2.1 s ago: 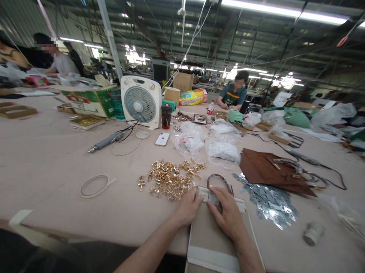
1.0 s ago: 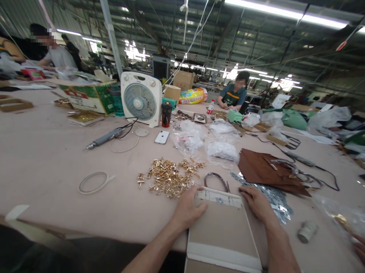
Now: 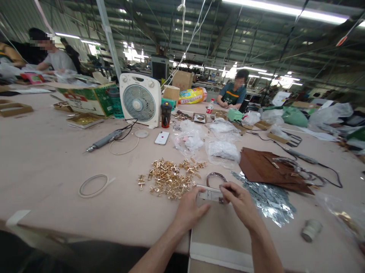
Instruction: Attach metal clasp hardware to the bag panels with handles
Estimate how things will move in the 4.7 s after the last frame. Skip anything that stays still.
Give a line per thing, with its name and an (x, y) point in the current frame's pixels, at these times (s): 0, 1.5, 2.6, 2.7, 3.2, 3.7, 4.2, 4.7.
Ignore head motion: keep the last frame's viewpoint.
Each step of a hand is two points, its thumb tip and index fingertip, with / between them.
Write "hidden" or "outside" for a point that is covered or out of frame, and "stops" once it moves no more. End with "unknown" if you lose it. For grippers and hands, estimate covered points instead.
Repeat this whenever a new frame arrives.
beige bag panel with handle: (221, 227) (220, 228) (225, 227) (224, 225) (226, 224) (224, 224) (225, 230) (231, 229)
small silver slotted plate: (221, 187) (200, 197) (205, 194) stops
small silver slotted plate: hidden hidden hidden hidden hidden hidden (269, 190) (279, 194)
left hand: (207, 207)/(207, 193) (208, 204)/(206, 191) (207, 201)/(203, 188) (207, 201)/(204, 188) (207, 200)/(203, 188) (207, 201)/(204, 189) (207, 201)/(204, 190) (220, 206)/(228, 197)
right hand: (223, 189)/(221, 190) (206, 194)/(204, 191) unknown

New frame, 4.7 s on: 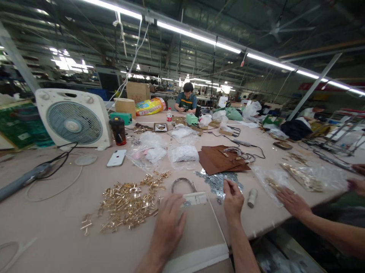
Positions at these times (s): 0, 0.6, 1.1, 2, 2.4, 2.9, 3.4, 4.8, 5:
small silver slotted plate: (226, 180) (208, 198) (207, 195) (207, 198) (206, 200) (206, 198) (204, 202) stops
left hand: (181, 212)/(186, 200) (209, 205)/(203, 198) (205, 204)/(205, 198) (207, 206)/(207, 201) (207, 205)/(207, 201) (205, 204)/(206, 200) (210, 210)/(205, 197) (203, 212)/(205, 208) (204, 212)/(204, 209)

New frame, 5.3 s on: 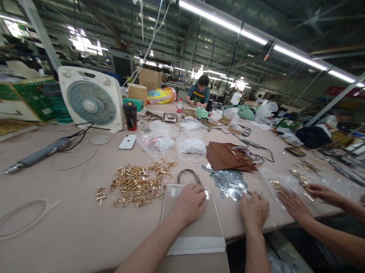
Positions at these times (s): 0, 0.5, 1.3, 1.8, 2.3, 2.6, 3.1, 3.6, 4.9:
beige bag panel with handle: (193, 221) (192, 222) (190, 217) (189, 219) (184, 203) (191, 218) (190, 216) (190, 206) (191, 219)
grey cylindrical pressing tool: (257, 195) (242, 194) (215, 193) (212, 188) (213, 177) (219, 190) (212, 182) (210, 184) (209, 188)
left hand: (207, 203)/(208, 199) (208, 203)/(206, 199) (207, 200)/(203, 195) (207, 198)/(206, 194) (204, 196)/(206, 184) (213, 202)/(205, 184) stops

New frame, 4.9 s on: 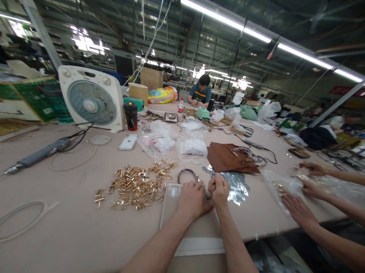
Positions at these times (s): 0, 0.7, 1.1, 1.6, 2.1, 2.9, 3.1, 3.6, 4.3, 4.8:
grey cylindrical pressing tool: (210, 191) (211, 193) (213, 192) (199, 191) (200, 190) (200, 196) (198, 193) (196, 192) (193, 188) (202, 188)
left hand: (215, 205)/(207, 189) (208, 206)/(206, 184) (189, 201)/(190, 193) (189, 199)/(190, 196) (191, 198)/(190, 194) (189, 197)/(191, 196) (190, 195)/(190, 194) (188, 193)/(189, 192) (188, 193)/(188, 194) (189, 194)/(192, 189)
right hand: (218, 174)/(215, 185) (219, 179)/(216, 190) (219, 180)/(214, 189) (208, 176)/(205, 185) (211, 175)/(207, 184) (212, 184)/(208, 194) (208, 181)/(204, 191) (207, 181)/(202, 190) (201, 174)/(197, 183) (215, 174)/(211, 181)

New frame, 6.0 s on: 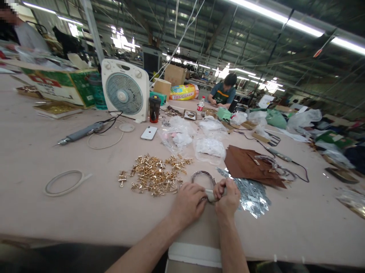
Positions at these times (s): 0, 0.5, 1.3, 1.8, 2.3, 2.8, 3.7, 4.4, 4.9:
grey cylindrical pressing tool: (217, 195) (214, 199) (212, 196) (211, 188) (208, 192) (211, 192) (211, 190) (204, 190) (217, 192)
left hand: (205, 201)/(208, 199) (205, 200)/(208, 198) (204, 201)/(206, 195) (204, 200)/(206, 197) (205, 199)/(206, 196) (204, 200)/(207, 195) (204, 203)/(206, 190) (205, 199)/(206, 194) (211, 207)/(206, 192)
right hand: (229, 179)/(222, 186) (228, 187)/(222, 195) (229, 183)/(223, 191) (220, 168)/(217, 176) (219, 179)/(216, 189) (221, 177)/(219, 188) (224, 175)/(221, 185) (206, 170)/(206, 181) (227, 181)/(224, 192)

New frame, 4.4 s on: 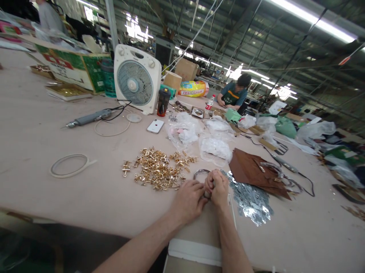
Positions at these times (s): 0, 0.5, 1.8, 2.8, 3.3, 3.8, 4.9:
grey cylindrical pressing tool: (209, 191) (222, 195) (217, 192) (220, 194) (205, 185) (194, 183) (198, 184)
left hand: (208, 200)/(209, 195) (213, 208)/(210, 193) (211, 206)/(208, 195) (189, 192)/(191, 181) (188, 192)/(192, 183) (186, 193)/(193, 184) (187, 195)/(193, 184)
right hand: (213, 171)/(212, 182) (236, 185)/(231, 196) (222, 180)/(219, 193) (237, 179)/(230, 186) (218, 167)/(212, 176) (203, 160)/(199, 169) (207, 163)/(204, 172)

